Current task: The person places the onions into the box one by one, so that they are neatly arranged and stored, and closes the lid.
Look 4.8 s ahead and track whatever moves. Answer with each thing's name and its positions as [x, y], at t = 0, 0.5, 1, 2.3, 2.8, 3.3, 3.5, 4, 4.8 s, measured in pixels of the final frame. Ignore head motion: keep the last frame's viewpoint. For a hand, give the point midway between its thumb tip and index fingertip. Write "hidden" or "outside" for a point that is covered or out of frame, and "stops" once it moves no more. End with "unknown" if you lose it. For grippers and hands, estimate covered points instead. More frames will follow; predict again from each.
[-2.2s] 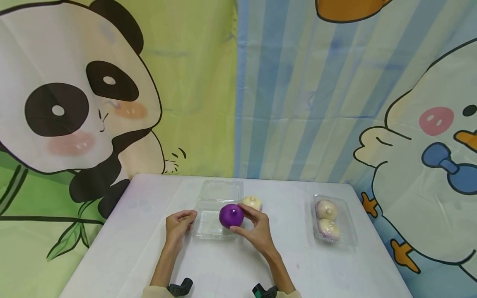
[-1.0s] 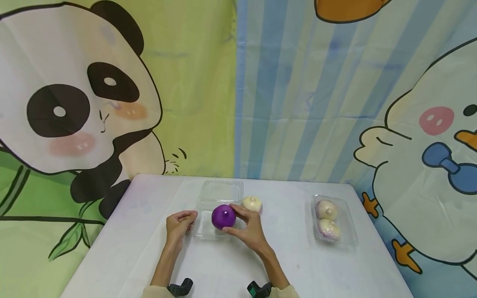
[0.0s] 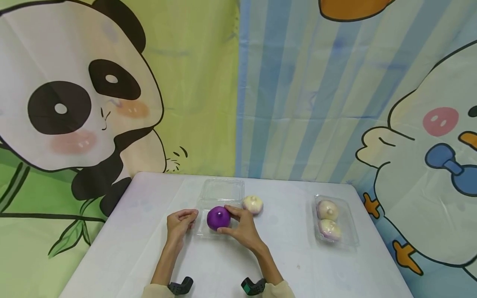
right hand: [219, 219] [217, 220] [212, 221] [208, 220] [208, 220] [208, 220] [208, 220] [208, 219] [210, 216]

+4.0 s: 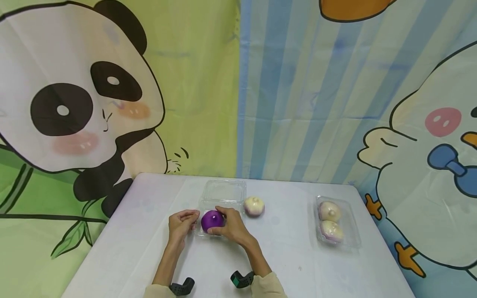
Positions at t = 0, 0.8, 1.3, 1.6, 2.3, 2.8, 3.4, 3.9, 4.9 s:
right hand: [209, 220] [211, 217] [216, 213] [218, 211] [227, 206] [236, 202] [245, 201] [251, 199] [255, 204]

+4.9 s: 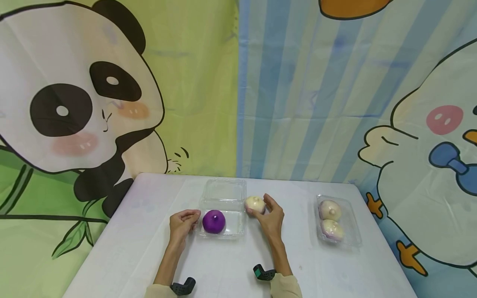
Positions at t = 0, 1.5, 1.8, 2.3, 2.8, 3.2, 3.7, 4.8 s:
right hand: [255, 203] [254, 205] [255, 206] [256, 205] [257, 205] [257, 203] [255, 204] [245, 206]

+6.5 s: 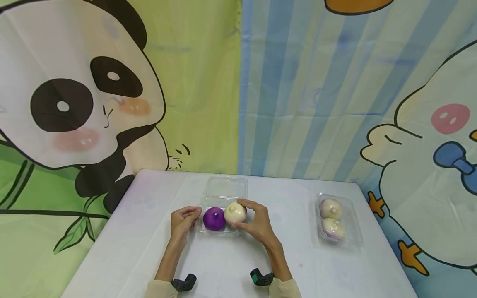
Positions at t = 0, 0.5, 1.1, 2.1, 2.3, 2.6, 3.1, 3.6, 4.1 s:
right hand: [232, 215] [231, 216] [229, 218] [238, 204] [244, 199] [250, 195] [251, 195] [254, 192] [253, 192]

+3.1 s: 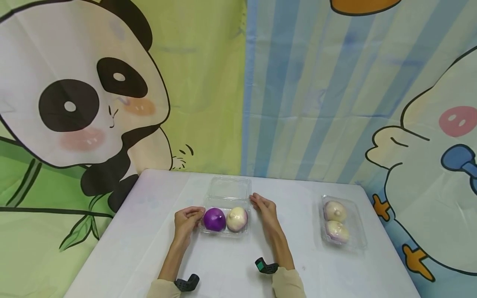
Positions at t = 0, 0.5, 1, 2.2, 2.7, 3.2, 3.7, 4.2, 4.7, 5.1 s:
clear plastic box with hinged lid: [227, 209] [228, 207] [228, 207] [226, 215] stops
right hand: [254, 196] [257, 193] [257, 193] [249, 205] [249, 205] [249, 207] [249, 208] [256, 203] [248, 233] [247, 236]

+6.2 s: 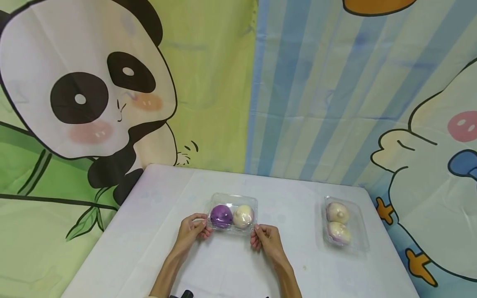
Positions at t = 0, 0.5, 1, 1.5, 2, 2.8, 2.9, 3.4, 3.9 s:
purple onion: [221, 216] [221, 216] [222, 215] [224, 214] [223, 214] [208, 208] [204, 207] [195, 209] [194, 209]
white onion: [243, 217] [244, 216] [243, 215] [245, 213] [245, 212] [221, 194] [215, 191] [200, 191] [198, 191]
clear plastic box with hinged lid: [233, 214] [233, 214] [233, 214] [234, 211] [234, 211] [214, 199] [208, 197] [195, 200] [193, 200]
left hand: [206, 221] [207, 220] [207, 221] [209, 221] [209, 222] [202, 220] [200, 219] [196, 220] [196, 220]

